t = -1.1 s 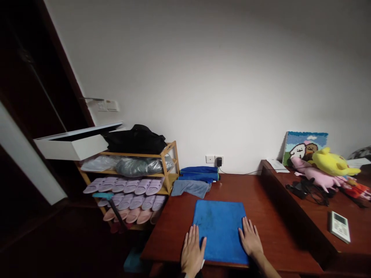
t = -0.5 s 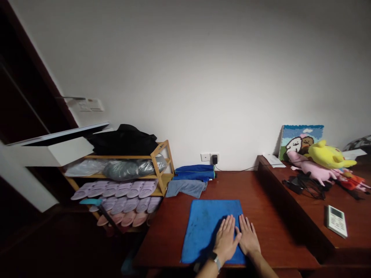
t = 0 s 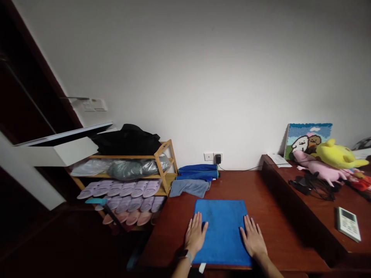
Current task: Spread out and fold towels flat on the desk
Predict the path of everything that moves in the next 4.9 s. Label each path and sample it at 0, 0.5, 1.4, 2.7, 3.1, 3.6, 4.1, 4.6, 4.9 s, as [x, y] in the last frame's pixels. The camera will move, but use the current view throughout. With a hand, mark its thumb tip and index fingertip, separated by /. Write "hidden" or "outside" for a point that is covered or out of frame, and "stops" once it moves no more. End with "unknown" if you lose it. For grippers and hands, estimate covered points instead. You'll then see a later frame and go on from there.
left hand: [208, 224]/[203, 213] [205, 222]/[198, 212] [216, 219]/[210, 208] [209, 213]/[202, 204] [208, 213]/[202, 204] [239, 212]/[235, 202] [206, 205]/[202, 196] [206, 204]/[202, 195] [230, 211]/[227, 199]
right hand: [240, 227]/[245, 216] [241, 217]/[244, 208] [239, 217]/[243, 208] [236, 207]/[240, 200] unknown

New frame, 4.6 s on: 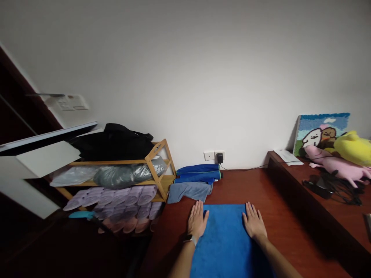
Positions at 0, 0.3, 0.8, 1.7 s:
left hand: [209, 212]/[204, 201] [237, 220]/[233, 205] [214, 224]/[207, 211] [210, 223]/[202, 211]
right hand: [243, 214]/[247, 204] [244, 215]/[247, 205] [244, 214]/[247, 204] [249, 229]/[251, 217]

